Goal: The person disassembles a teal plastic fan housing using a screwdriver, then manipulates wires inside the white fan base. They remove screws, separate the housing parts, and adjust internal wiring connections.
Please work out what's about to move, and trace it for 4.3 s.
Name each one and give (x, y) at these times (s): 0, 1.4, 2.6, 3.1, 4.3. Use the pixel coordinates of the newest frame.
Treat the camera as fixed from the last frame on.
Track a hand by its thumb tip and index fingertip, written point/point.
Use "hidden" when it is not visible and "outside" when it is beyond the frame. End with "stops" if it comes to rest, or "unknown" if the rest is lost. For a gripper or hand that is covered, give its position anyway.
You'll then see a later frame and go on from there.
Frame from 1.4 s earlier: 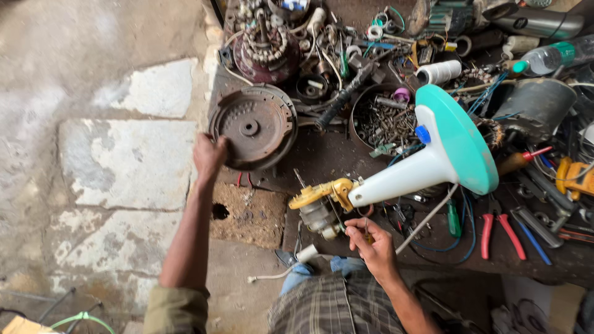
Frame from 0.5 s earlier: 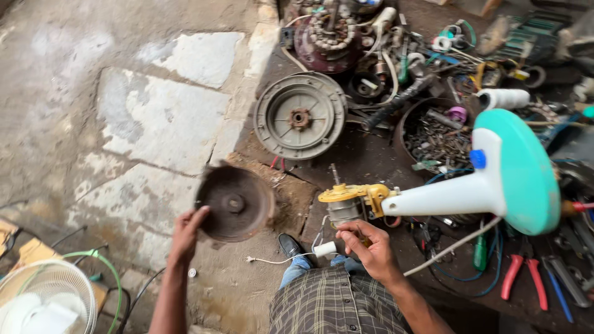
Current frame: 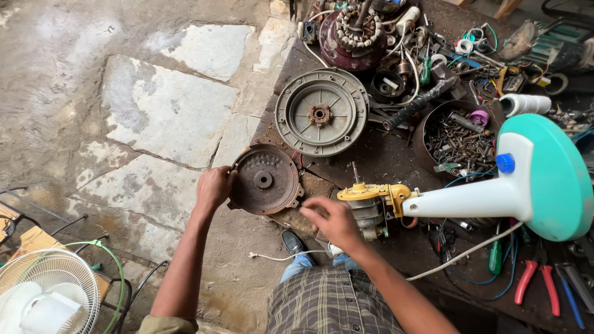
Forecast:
rusty round metal cover: (264, 180) (272, 180) (275, 184) (288, 185) (288, 185)
small white tube: (391, 83) (387, 86) (293, 180) stops
left hand: (237, 173)/(231, 174) (284, 202)/(286, 199) (251, 204)/(241, 204) (328, 229)/(325, 213) (378, 208)/(368, 186)
right hand: (306, 214)/(305, 209) (395, 87)/(400, 83) (303, 200)/(308, 188) (355, 259)/(353, 244) (444, 222)/(438, 222)

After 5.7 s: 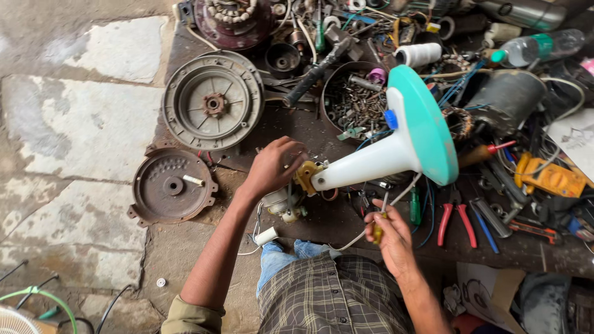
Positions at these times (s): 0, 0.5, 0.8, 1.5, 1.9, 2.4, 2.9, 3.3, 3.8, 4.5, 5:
teal and white table fan: (397, 144) (389, 140) (304, 201) (303, 239) (315, 225) (313, 222) (311, 222) (315, 215) (322, 218) (339, 212) (335, 213)
yellow-handled screwdriver: (380, 223) (453, 202) (442, 169) (365, 203) (332, 150) (318, 156) (301, 155) (294, 153) (319, 143) (352, 129) (314, 150)
small metal screw: hidden hidden (283, 160) (283, 160) (283, 160) (287, 161) (290, 156) (291, 149) (303, 154) (327, 139) (314, 146)
left hand: (305, 161)/(304, 151) (335, 195)/(330, 162) (267, 212)/(253, 173) (218, 242)/(261, 170) (213, 218)/(283, 157) (201, 206)/(280, 156) (194, 214)/(274, 156) (207, 209)/(268, 156) (215, 210)/(277, 167) (244, 190)/(300, 154) (236, 190)/(294, 155)
right hand: (379, 217)/(374, 205) (465, 192)/(459, 181) (430, 178)/(440, 146) (375, 217)/(364, 192) (330, 174)/(305, 154) (333, 180)/(296, 157) (317, 176)/(326, 144) (344, 153)/(358, 146) (347, 157)/(357, 141) (368, 149)/(385, 123) (363, 135)/(328, 114)

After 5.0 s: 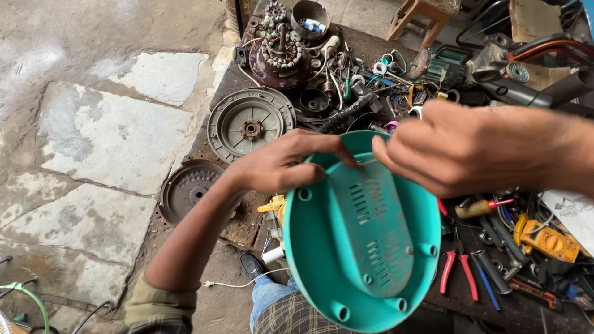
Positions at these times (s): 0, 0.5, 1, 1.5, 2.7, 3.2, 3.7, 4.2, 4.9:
teal and white table fan: (364, 230) (359, 237) (360, 237) (358, 238) stops
yellow-handled screwdriver: (371, 161) (363, 171) (384, 169) (359, 175) (379, 173) (359, 176) stops
small metal screw: (360, 166) (348, 175) (350, 175) (351, 176) (346, 178) (346, 176) (347, 173) (349, 178) (345, 181)
left hand: (314, 180)/(354, 165) (306, 196)/(341, 176) (310, 192)/(345, 175) (307, 192)/(342, 177) (302, 194)/(334, 178) (302, 189)/(334, 175) (301, 189)/(333, 174) (308, 194)/(340, 179) (307, 190)/(334, 181)
right hand: (410, 154)/(387, 135) (405, 161)/(426, 153) (398, 184)/(414, 171) (405, 172)/(405, 163) (398, 189)/(429, 186) (396, 185)/(407, 173) (397, 170)/(401, 149) (402, 178)/(408, 173) (391, 188)/(410, 175)

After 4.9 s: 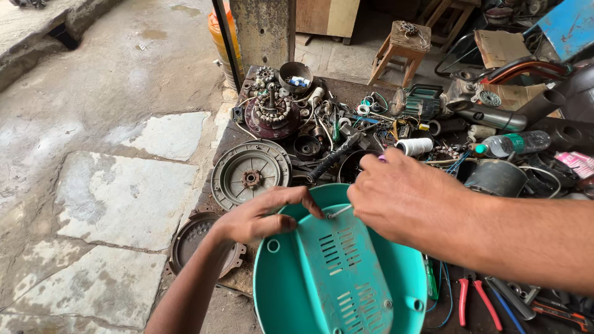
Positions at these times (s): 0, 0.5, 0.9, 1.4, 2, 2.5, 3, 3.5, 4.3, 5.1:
teal and white table fan: (341, 271) (338, 274) (345, 273) (350, 272) (343, 272) (345, 272) (346, 270) (345, 266) (344, 268) (346, 258)
yellow-handled screwdriver: (344, 210) hidden hidden hidden (374, 198) (346, 209) (364, 186) (337, 206) (356, 184) (348, 187)
left hand: (292, 228)/(319, 217) (291, 228)/(317, 217) (296, 230)/(322, 216) (301, 226)/(324, 215) (294, 226)/(321, 212) (298, 227)/(323, 214) (298, 223)/(323, 211) (289, 235)/(316, 214) (290, 222)/(312, 210) (315, 215)/(328, 197)
right hand: (371, 219)/(386, 205) (374, 218)/(377, 209) (380, 215)/(387, 203) (378, 211)/(385, 197) (373, 220)/(375, 199) (385, 213)/(392, 206) (357, 222)/(362, 209) (374, 207)/(377, 198) (361, 220)/(361, 206) (368, 205)/(367, 186)

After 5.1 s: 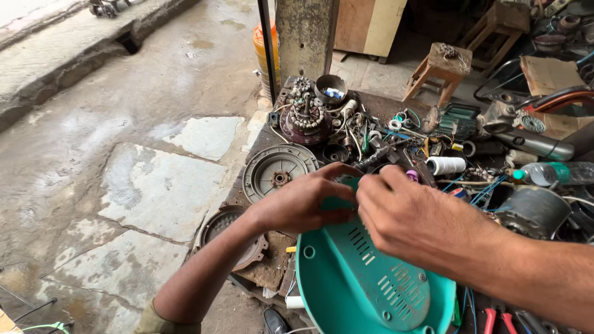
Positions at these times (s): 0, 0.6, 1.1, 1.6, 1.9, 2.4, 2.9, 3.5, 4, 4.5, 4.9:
teal and white table fan: (374, 264) (374, 264) (370, 259) (368, 261) (368, 261) (368, 261) (359, 261) (360, 261) (361, 260) (359, 262) (371, 267)
yellow-handled screwdriver: (381, 195) (375, 197) (405, 221) (395, 224) (397, 224) (399, 226) (435, 247) (461, 291) (455, 281) (430, 275) (436, 285)
left hand: (346, 219)/(360, 204) (341, 225)/(355, 209) (345, 222)/(350, 211) (296, 227)/(288, 213) (248, 232)/(240, 234) (251, 228)/(245, 222) (327, 317)/(325, 291) (328, 315)/(326, 296) (331, 315)/(326, 309) (326, 309)/(319, 312) (330, 315)/(318, 321)
right hand: (399, 215)/(400, 196) (382, 229)/(380, 211) (399, 226)/(401, 204) (388, 234)/(391, 213) (389, 233)/(392, 214) (391, 233)/(401, 215) (432, 256)/(438, 235) (458, 301)/(458, 281) (455, 299)/(458, 280) (460, 309)/(452, 282) (530, 297)/(501, 329)

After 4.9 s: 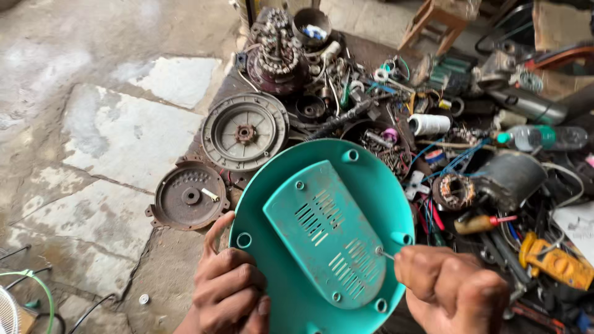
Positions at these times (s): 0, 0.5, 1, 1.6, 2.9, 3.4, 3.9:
teal and white table fan: (322, 237) (316, 233) (317, 234) (312, 227) (318, 233) (309, 225) (321, 224)
yellow-handled screwdriver: (391, 257) (388, 248) (389, 243) (391, 238) hidden hidden (398, 242)
left hand: (268, 289)/(257, 293) (260, 281)/(253, 288) (263, 281)/(251, 299) (255, 266)/(252, 281) (263, 267)/(255, 276) (238, 243)/(247, 239) (261, 260)/(252, 278)
right hand: (488, 278)/(452, 305) (467, 268)/(443, 278) (428, 287)/(434, 289) (489, 266)/(437, 288) (455, 281)/(445, 281) (443, 261)/(441, 276) (500, 270)/(449, 272)

